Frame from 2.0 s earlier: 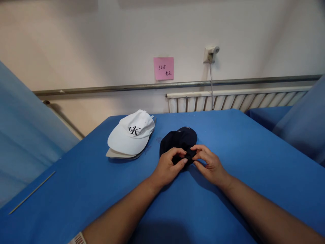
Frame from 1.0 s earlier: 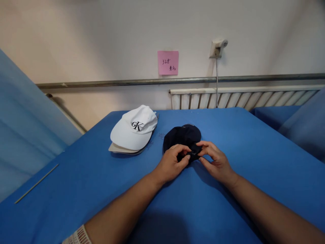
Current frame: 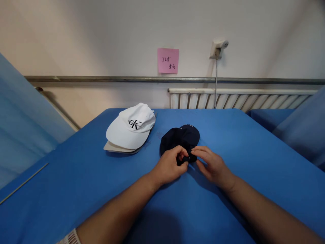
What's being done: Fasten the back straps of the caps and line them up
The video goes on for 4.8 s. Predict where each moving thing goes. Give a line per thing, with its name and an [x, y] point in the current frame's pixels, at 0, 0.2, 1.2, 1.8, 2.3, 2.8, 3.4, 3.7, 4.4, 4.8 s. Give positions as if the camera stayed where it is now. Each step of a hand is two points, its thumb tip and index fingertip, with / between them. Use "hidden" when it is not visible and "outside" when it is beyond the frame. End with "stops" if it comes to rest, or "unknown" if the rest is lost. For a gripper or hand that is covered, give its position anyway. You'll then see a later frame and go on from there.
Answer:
left hand: [187, 163]/[188, 158] [188, 164]/[189, 158] [183, 161]/[191, 159] [183, 159]/[189, 158] [188, 161]/[195, 155] [193, 165]/[196, 157] [192, 158]/[189, 154] [192, 158]/[191, 154] stops
right hand: [199, 161]/[191, 154] [198, 161]/[191, 158] [198, 156]/[193, 153] [194, 157]/[199, 156] [197, 151]/[202, 156] [198, 149]/[201, 152] stops

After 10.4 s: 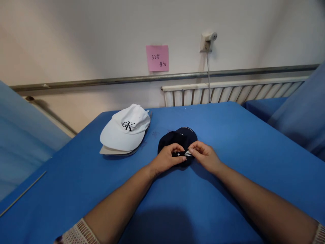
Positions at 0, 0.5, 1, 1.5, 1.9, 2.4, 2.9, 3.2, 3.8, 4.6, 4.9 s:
navy baseball cap: [178, 144] [179, 146] [177, 145] [177, 144] [177, 145] [178, 144] [177, 147] [176, 143] [171, 139] [179, 143] [180, 145]
left hand: [187, 159]/[185, 153] [187, 156]/[185, 154] [184, 152]/[184, 152] [185, 152]/[184, 151] [181, 153]/[182, 150] [179, 149]/[176, 145] [180, 157]/[180, 150] [173, 156]/[177, 155] [169, 152]/[172, 152] [183, 168]/[184, 165] [177, 160]/[180, 157]
right hand: [188, 150]/[189, 151] [188, 153]/[189, 152] [189, 152]/[192, 148] [190, 153]/[193, 158] [192, 151]/[192, 151] [194, 154]/[194, 153] [187, 158]/[189, 157] [191, 157]/[190, 155] [197, 145]/[201, 149] [200, 150]/[197, 147] [205, 149]/[198, 149]

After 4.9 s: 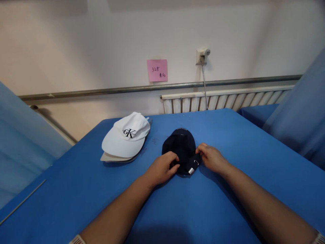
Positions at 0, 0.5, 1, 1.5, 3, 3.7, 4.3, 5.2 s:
navy baseball cap: [180, 151] [179, 154] [180, 155] [181, 155] [183, 169] [195, 160] [192, 159] [195, 160]
left hand: [177, 166]/[180, 163] [175, 165]/[176, 165] [171, 156]/[172, 154] [178, 165]/[182, 162] [177, 157]/[181, 151] [182, 162]/[179, 153] [170, 148]/[168, 154] [177, 161]/[178, 162]
right hand: [204, 154]/[197, 154] [196, 161]/[190, 163] [198, 158]/[193, 159] [196, 154]/[193, 154] [187, 161]/[186, 160] [190, 157]/[191, 148] [191, 155]/[193, 151] [191, 160]/[192, 154]

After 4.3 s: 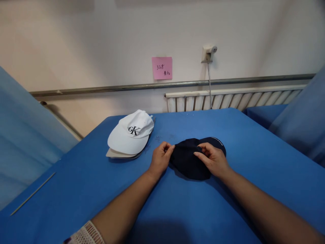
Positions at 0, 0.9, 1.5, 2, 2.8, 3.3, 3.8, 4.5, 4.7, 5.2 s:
navy baseball cap: [196, 158] [199, 159] [194, 159] [196, 161] [187, 157] [189, 159] [188, 158] [187, 169] [186, 170] [188, 173]
left hand: [174, 146]/[172, 152] [181, 159]/[181, 160] [174, 152]/[173, 156] [181, 167]/[181, 167] [173, 150]/[176, 141] [174, 154]/[183, 152] [173, 152]/[179, 149] [170, 149]/[175, 145] stops
right hand: [195, 153]/[197, 149] [195, 158]/[196, 153] [195, 155]/[196, 152] [192, 159]/[193, 155] [201, 148]/[198, 144] [198, 156]/[192, 148] [198, 149]/[197, 151] [192, 161]/[195, 162] [195, 160]/[199, 164] [196, 155]/[191, 148]

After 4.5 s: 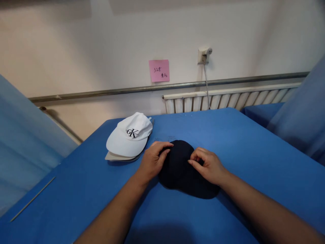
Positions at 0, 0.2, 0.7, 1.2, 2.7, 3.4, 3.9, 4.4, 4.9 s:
navy baseball cap: [185, 170] [184, 171] [187, 174] [186, 174] [185, 178] [183, 174] [185, 176] [178, 175] [178, 176]
left hand: [168, 150]/[173, 146] [167, 148]/[172, 144] [168, 148]/[173, 145] [160, 159]/[160, 157] [162, 162]/[161, 159] [160, 154]/[158, 156] [163, 162]/[167, 163] [160, 149]/[159, 151] [159, 149]/[158, 148]
right hand: [190, 162]/[193, 163] [193, 161]/[196, 165] [194, 156]/[189, 149] [197, 157]/[192, 153] [198, 163]/[195, 160] [198, 162]/[196, 161] [197, 163]/[195, 161] [196, 167]/[195, 167] [193, 147]/[190, 144]

